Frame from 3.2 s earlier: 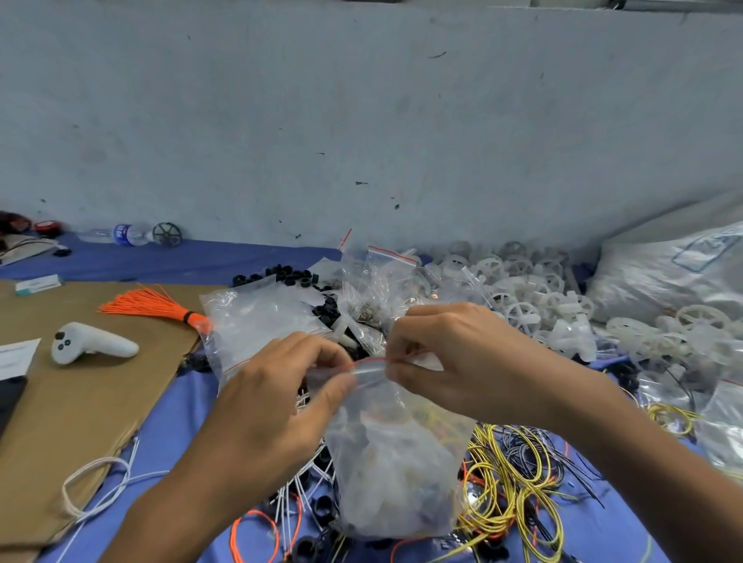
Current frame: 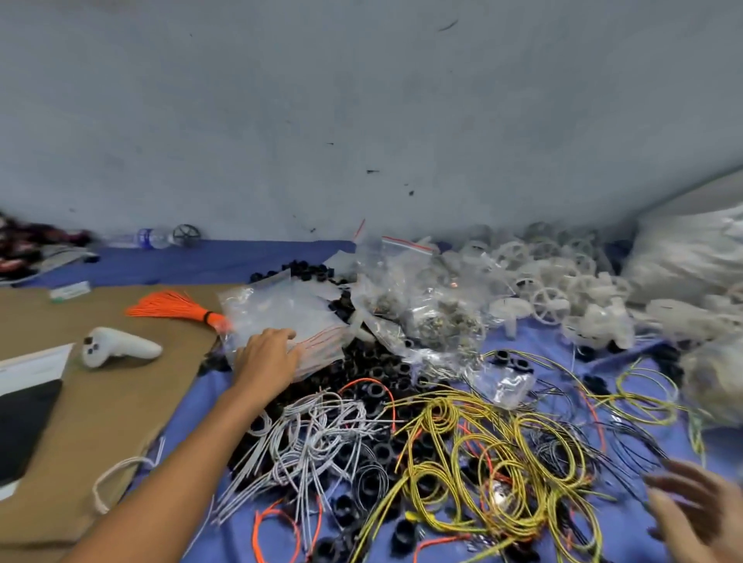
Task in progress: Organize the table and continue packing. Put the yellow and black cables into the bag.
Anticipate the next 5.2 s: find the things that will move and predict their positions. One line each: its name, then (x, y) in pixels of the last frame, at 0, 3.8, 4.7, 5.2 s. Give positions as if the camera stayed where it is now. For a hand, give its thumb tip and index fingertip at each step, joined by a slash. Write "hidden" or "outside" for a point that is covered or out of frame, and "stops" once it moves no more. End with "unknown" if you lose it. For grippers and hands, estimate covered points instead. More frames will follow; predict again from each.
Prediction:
clear zip bag with white seal: hidden (94, 459) (355, 452) (324, 416)
white cable: hidden (294, 428) (390, 458) hidden
left hand: (298, 348)/(292, 332) (29, 418)/(38, 389) (365, 465)/(389, 412) (271, 351)/(288, 319)
right hand: (583, 477)/(590, 447) (262, 424)/(267, 419) (407, 454)/(382, 451) (495, 454)/(486, 449)

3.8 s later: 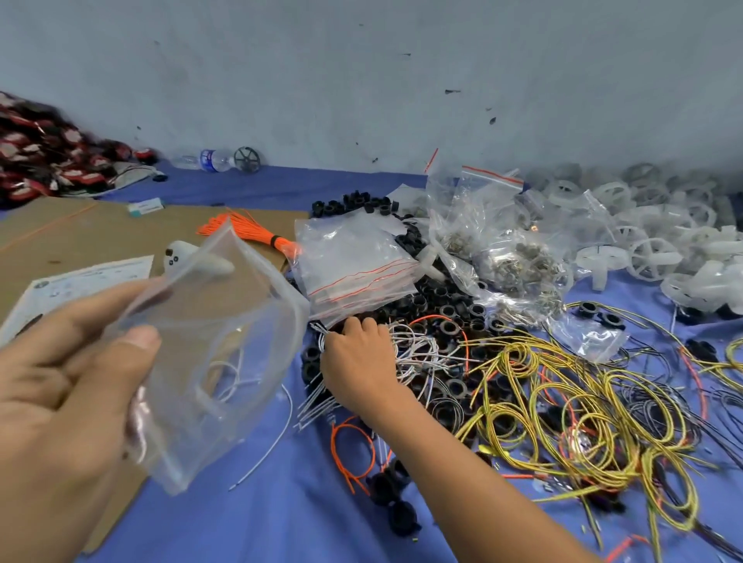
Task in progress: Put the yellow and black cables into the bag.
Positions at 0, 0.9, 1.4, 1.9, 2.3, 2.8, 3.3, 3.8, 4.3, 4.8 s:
clear zip bag with white seal: (209, 354) (465, 382) (443, 341) (467, 350) (463, 349) (476, 357) (468, 363) (477, 367) (482, 368) (444, 329)
white cable: (366, 354) (501, 393) hidden hidden hidden hidden hidden hidden hidden hidden
coiled yellow cable: hidden hidden (580, 371) (528, 366) (590, 367) (612, 319) (654, 231) (618, 270) (515, 349) (439, 400)
left hand: (155, 306)/(153, 282) (478, 396)/(502, 346) (403, 261)/(402, 233) (424, 288)/(452, 260) (420, 286)/(452, 266) (450, 288)/(478, 274) (442, 293)/(474, 268) (446, 299)/(479, 276) (466, 302)/(491, 278) (402, 257)/(417, 227)
right hand: (336, 347)/(339, 343) (526, 391)/(487, 385) (627, 405)/(615, 399) (506, 396)/(509, 388) (594, 346)/(585, 354) unknown

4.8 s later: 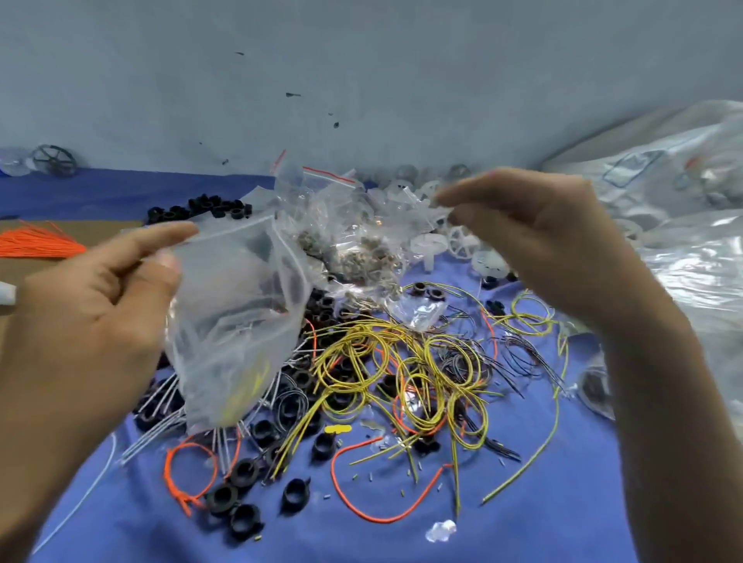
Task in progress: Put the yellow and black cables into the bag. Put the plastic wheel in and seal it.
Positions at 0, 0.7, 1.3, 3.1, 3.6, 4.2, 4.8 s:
clear zip bag with white seal: (236, 323) (247, 330) (269, 339) (264, 318) (264, 316) (263, 314) (266, 339)
coiled yellow cable: (244, 392) (253, 402) (252, 408) (272, 388) (271, 384) (270, 380) (255, 400)
coiled black cable: (528, 360) (526, 346) (316, 165) hidden hidden hidden hidden
white plastic wheels: (498, 254) (498, 254) (498, 254) (498, 254) (506, 251) (511, 248) (284, 216)
left hand: (167, 256)/(195, 224) (187, 267)/(206, 238) (223, 273)/(253, 250) (229, 247)/(249, 217) unknown
right hand: (458, 213)/(437, 201) (541, 338)/(541, 338) (360, 211)/(349, 181) (399, 158)/(393, 142) unknown

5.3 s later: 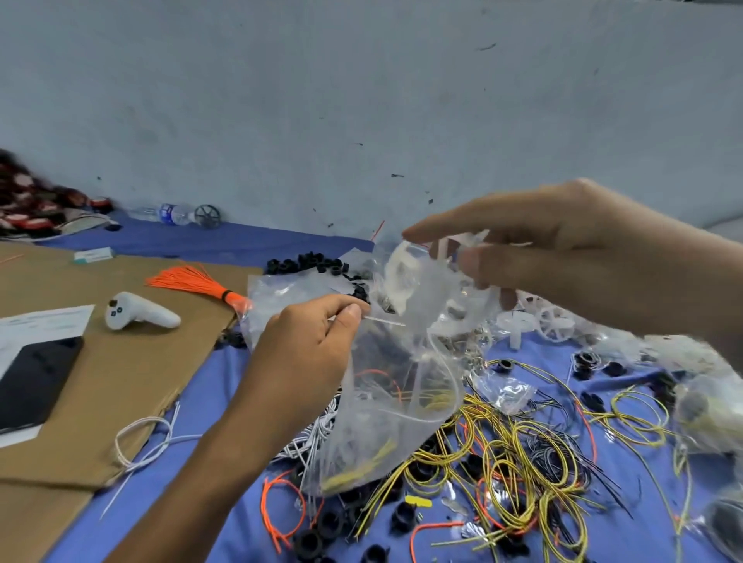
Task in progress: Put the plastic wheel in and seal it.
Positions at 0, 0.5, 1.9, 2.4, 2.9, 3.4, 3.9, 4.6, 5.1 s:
clear zip bag with white seal: (377, 406) (378, 415) hidden hidden (377, 447) (364, 449) (362, 455) (365, 449) (360, 459)
coiled yellow cable: (358, 468) (348, 484) hidden hidden (356, 491) (352, 501) (345, 510) (352, 510) (359, 506)
white plastic wheels: (432, 290) (372, 445) hidden hidden (366, 466) (359, 476) (354, 482) (357, 476) hidden
red-striped bag of metal parts: (424, 276) (424, 276) (424, 276) (415, 256) (393, 211) (371, 226) (373, 350) (379, 409) (374, 452)
left hand: (350, 306)/(368, 317) (363, 320)/(379, 321) unknown
right hand: (458, 255)/(410, 234) (396, 349)/(412, 350) unknown

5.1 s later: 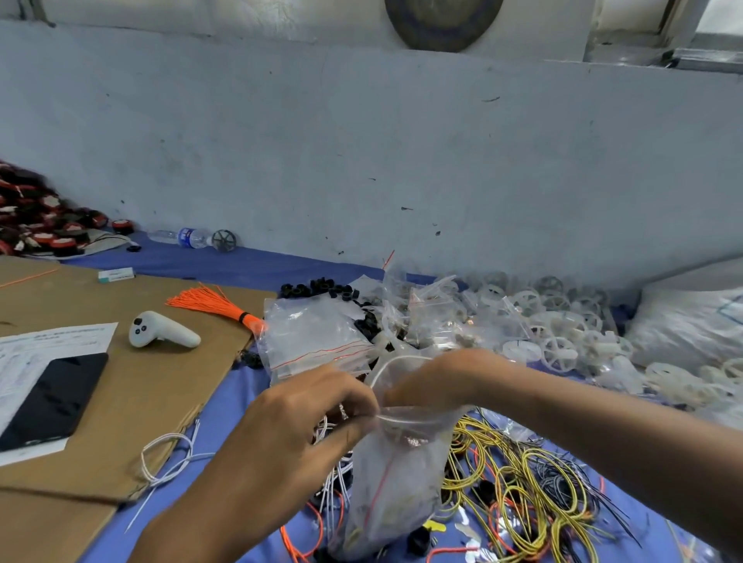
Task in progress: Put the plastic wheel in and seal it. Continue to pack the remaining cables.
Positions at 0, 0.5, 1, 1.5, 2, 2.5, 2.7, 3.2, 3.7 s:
clear zip bag with white seal: (395, 470) (392, 460) (386, 467) (378, 456) (391, 456) (389, 459) (382, 462) (367, 477) (365, 477)
coiled yellow cable: (395, 513) (388, 511) (383, 507) (374, 510) (376, 513) (366, 511) (361, 513) (344, 518) (346, 521)
coiled black cable: hidden hidden hidden (391, 523) (409, 528) (399, 526) (395, 526) (379, 529) (377, 530)
red-striped bag of metal parts: (397, 470) (392, 466) (385, 463) (377, 456) (383, 455) (375, 461) (368, 463) (354, 477) (353, 477)
left hand: (373, 428)/(369, 425) (354, 399)/(358, 366) (348, 402)/(352, 396) (319, 388)/(318, 393) (309, 388)/(316, 383) (332, 387)/(330, 387) (333, 385)/(331, 397) (317, 402)/(325, 408) (330, 410)/(329, 401)
right hand: (380, 416)/(400, 433) (360, 403)/(348, 372) (356, 397)/(355, 387) (429, 380)/(429, 375) (470, 392)/(474, 390) (469, 414)/(467, 416) (422, 392)/(412, 362) (325, 401)/(329, 401) (338, 402)/(342, 400)

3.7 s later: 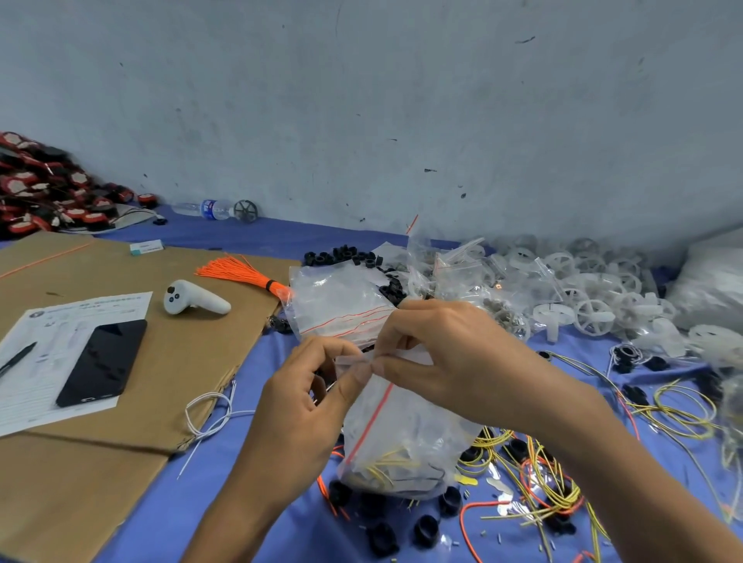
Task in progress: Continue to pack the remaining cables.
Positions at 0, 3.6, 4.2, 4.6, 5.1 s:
clear zip bag with white seal: (404, 430) hidden (721, 339) (547, 394) (572, 423)
coiled yellow cable: (387, 470) hidden (669, 382) (504, 435) (535, 448)
coiled black cable: (418, 479) hidden (721, 399) (565, 451) (593, 484)
red-striped bag of metal parts: (392, 430) hidden (707, 322) (528, 391) (553, 412)

